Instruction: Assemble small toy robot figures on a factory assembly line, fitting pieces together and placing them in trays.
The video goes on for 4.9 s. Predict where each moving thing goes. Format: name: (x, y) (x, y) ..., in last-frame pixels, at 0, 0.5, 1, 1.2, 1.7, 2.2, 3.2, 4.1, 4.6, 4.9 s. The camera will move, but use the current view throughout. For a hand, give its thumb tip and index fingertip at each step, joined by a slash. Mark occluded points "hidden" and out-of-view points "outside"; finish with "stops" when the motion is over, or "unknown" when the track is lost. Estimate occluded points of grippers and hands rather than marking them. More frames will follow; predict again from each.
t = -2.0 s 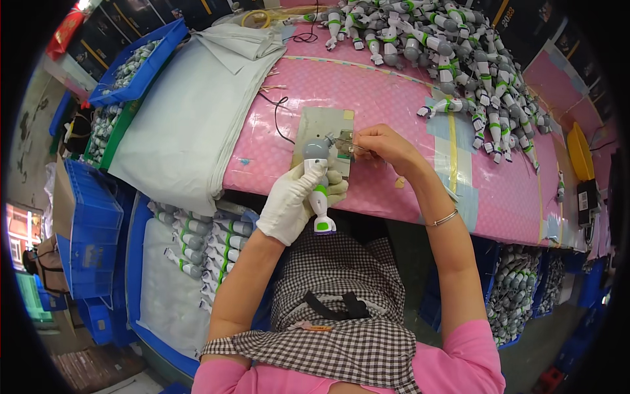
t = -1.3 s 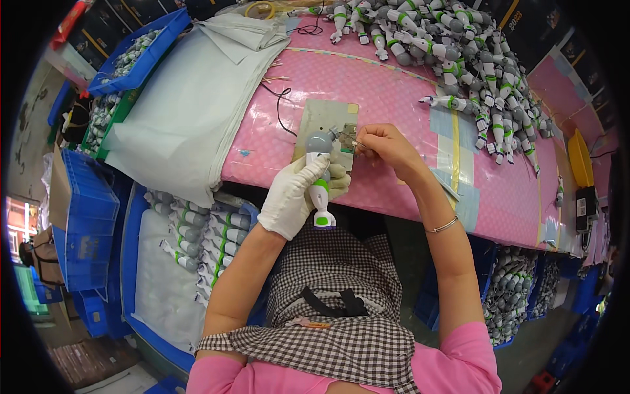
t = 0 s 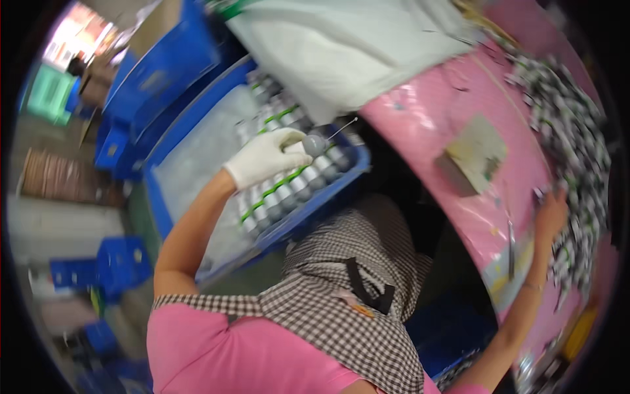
white and green toy robot figure: (292, 149) (198, 210) (234, 222) (238, 221) (252, 217) stops
white and green toy robot figure: (551, 197) (581, 173) (545, 153) (483, 146) (491, 164) (490, 146) (477, 143) (479, 142) (466, 206) (458, 214)
thin cotton swab: hidden hidden hidden hidden (520, 202) (500, 185) (473, 158) (506, 192) hidden hidden
left hand: (308, 159)/(302, 144) (205, 222)/(211, 216) (236, 242)/(246, 236) (286, 209)/(296, 205) (468, 134)/(475, 143) (458, 129)/(452, 113) (457, 145)/(442, 126) (437, 102)/(465, 116) (446, 160)/(478, 190) (446, 169)/(466, 203)
right hand: (548, 200)/(550, 194) (587, 164)/(584, 159) (568, 182)/(562, 165) (514, 182)/(506, 170) (472, 223)/(479, 191) (514, 192)/(518, 192) (465, 171)/(471, 162) (516, 190)/(518, 186) (519, 167)/(506, 156) (516, 181)/(508, 169)

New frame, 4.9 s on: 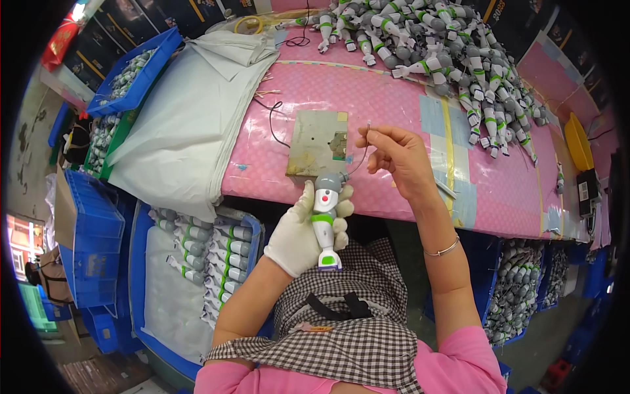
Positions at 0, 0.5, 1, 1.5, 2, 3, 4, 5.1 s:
white and green toy robot figure: (325, 217) (318, 213) (315, 192) (311, 197) (344, 228) (338, 232) stops
green-tipped wooden swab: hidden hidden hidden hidden (413, 137) (350, 208) (352, 207) (352, 212)
left hand: (306, 183)/(347, 190) (329, 194)/(333, 200) (316, 167)/(324, 179) (312, 176)/(321, 181) (352, 211)/(358, 207) (346, 217)/(343, 219) (349, 219)/(345, 220) (354, 226)/(348, 224)
right hand: (374, 132)/(362, 129) (356, 150)/(354, 152) (352, 146)/(353, 159) (374, 130)/(371, 142) (410, 133)/(411, 135) (354, 215)/(352, 208) stops

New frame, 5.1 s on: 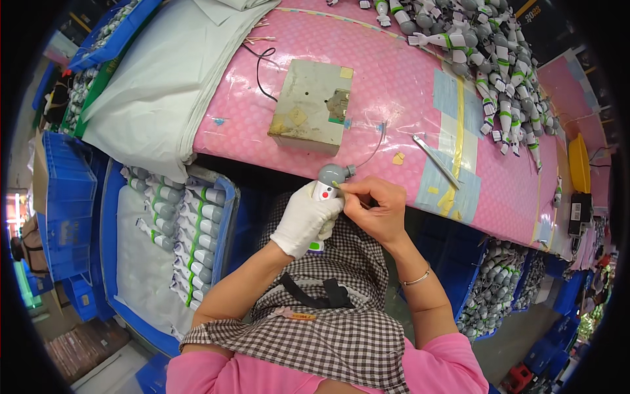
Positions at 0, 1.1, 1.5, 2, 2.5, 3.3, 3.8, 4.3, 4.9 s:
white and green toy robot figure: (323, 207) (323, 206) (323, 209) (339, 213) (345, 213) (350, 213) stops
flat metal blade tool: (436, 163) (436, 163) (436, 163) (378, 191) (369, 193) stops
green-tipped wooden swab: (343, 187) (346, 188) (450, 134) stops
left hand: (343, 203)/(336, 199) (340, 200)/(340, 191) (338, 198)/(343, 191) (348, 200)/(355, 196) (357, 203)/(356, 199) (360, 208)/(357, 199) stops
right hand: (349, 190)/(344, 183) (354, 191)/(351, 187) (449, 136)/(452, 128) (385, 191)/(383, 175) (366, 202)/(366, 181) (366, 195)/(365, 179) stops

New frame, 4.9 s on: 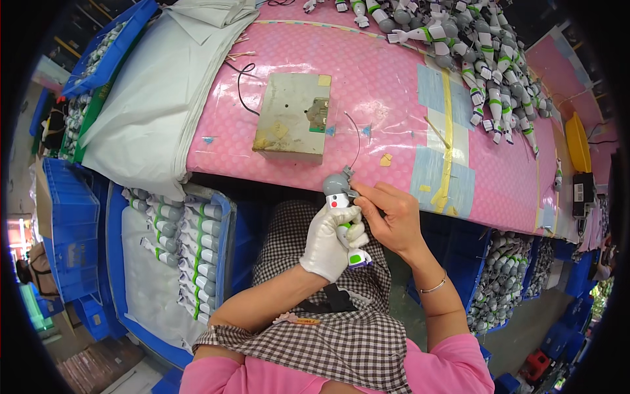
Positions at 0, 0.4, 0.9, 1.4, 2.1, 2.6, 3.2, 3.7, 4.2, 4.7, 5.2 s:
white and green toy robot figure: (344, 219) (342, 220) (344, 216) (302, 232) (159, 304) (170, 262) (173, 259) (148, 267) (153, 265) (159, 263) (159, 263)
white and green toy robot figure: hidden hidden hidden hidden hidden hidden (411, 92) (406, 105) (299, 157) (271, 153) (271, 180)
flat metal blade tool: (355, 195) (354, 195) (362, 186) (401, 134) (408, 128) stops
left hand: (352, 212)/(349, 205) (353, 210)/(349, 206) (356, 209)/(353, 201) (300, 195)/(319, 225) (167, 298)/(159, 295) (173, 272)/(174, 265) (168, 257)/(173, 262) (155, 266)/(144, 269) (152, 244)/(150, 244) (234, 140)/(254, 119) (228, 149)/(279, 139)
right hand: (358, 201)/(355, 184) (359, 199)/(356, 183) (364, 193)/(362, 179) (396, 132)/(399, 119) (492, 97)/(502, 88) (521, 104)/(524, 91) (415, 120)/(411, 95) (419, 129)/(408, 112) (317, 178)/(312, 152) (327, 192)/(309, 164) (340, 164)/(324, 164)

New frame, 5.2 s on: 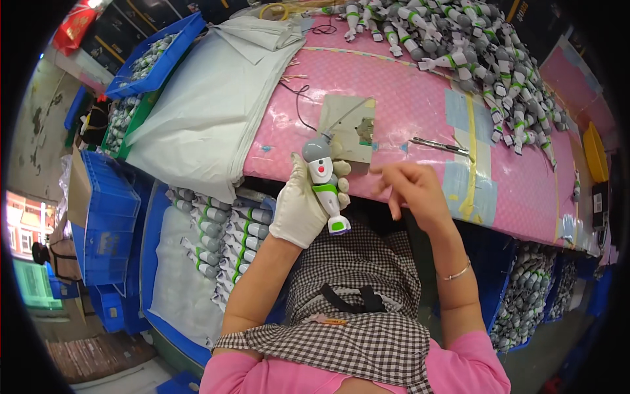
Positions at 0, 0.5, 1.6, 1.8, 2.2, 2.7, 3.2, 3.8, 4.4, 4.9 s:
white and green toy robot figure: (324, 185) (351, 222) (343, 175) (342, 175) (339, 176) (268, 209) (177, 214) (174, 212) hidden hidden
white and green toy robot figure: (448, 61) (448, 61) (448, 61) (448, 61) (448, 61) hidden hidden (449, 61) (387, 137) (362, 152)
left hand: (289, 155)/(333, 151) (340, 187)/(371, 197) (354, 157)/(357, 157) (355, 156)/(360, 157) (357, 155)/(364, 158) (273, 182)/(290, 187) (179, 220)/(180, 216) (168, 206)/(166, 194) (363, 111)/(374, 113) (333, 128)/(366, 118)
right hand: (384, 173)/(370, 174) (406, 138)/(393, 132) (388, 138)/(387, 135) (389, 136)/(390, 134) (386, 135)/(393, 136) (372, 137)/(371, 123) (422, 116)/(420, 114) (455, 71)/(452, 59) (406, 154)/(392, 136) (379, 215)/(385, 184)

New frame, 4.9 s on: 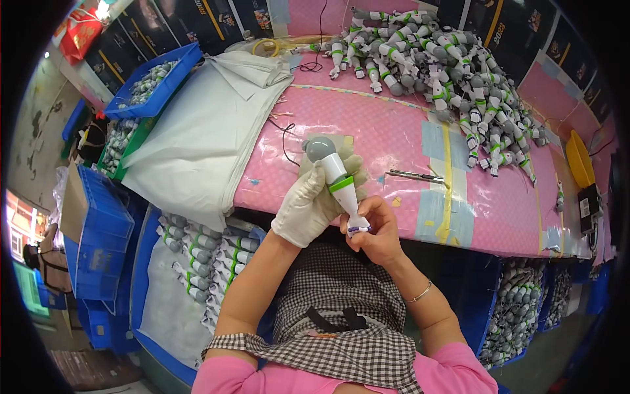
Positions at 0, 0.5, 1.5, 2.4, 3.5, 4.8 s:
white and green toy robot figure: (340, 183) (316, 210) (322, 203) (253, 234) (159, 253) hidden
white and green toy robot figure: hidden hidden hidden hidden (443, 106) (369, 217)
left hand: (313, 163)/(344, 152) (293, 176)/(333, 176) (321, 182)/(332, 187) (261, 212)/(266, 212) (157, 244)/(152, 233) (373, 233)/(364, 208)
right hand: (356, 239)/(361, 212) (352, 235)/(347, 211) (355, 168)/(355, 177) (360, 179)/(357, 176) (438, 113)/(450, 101) (433, 167)/(433, 165)

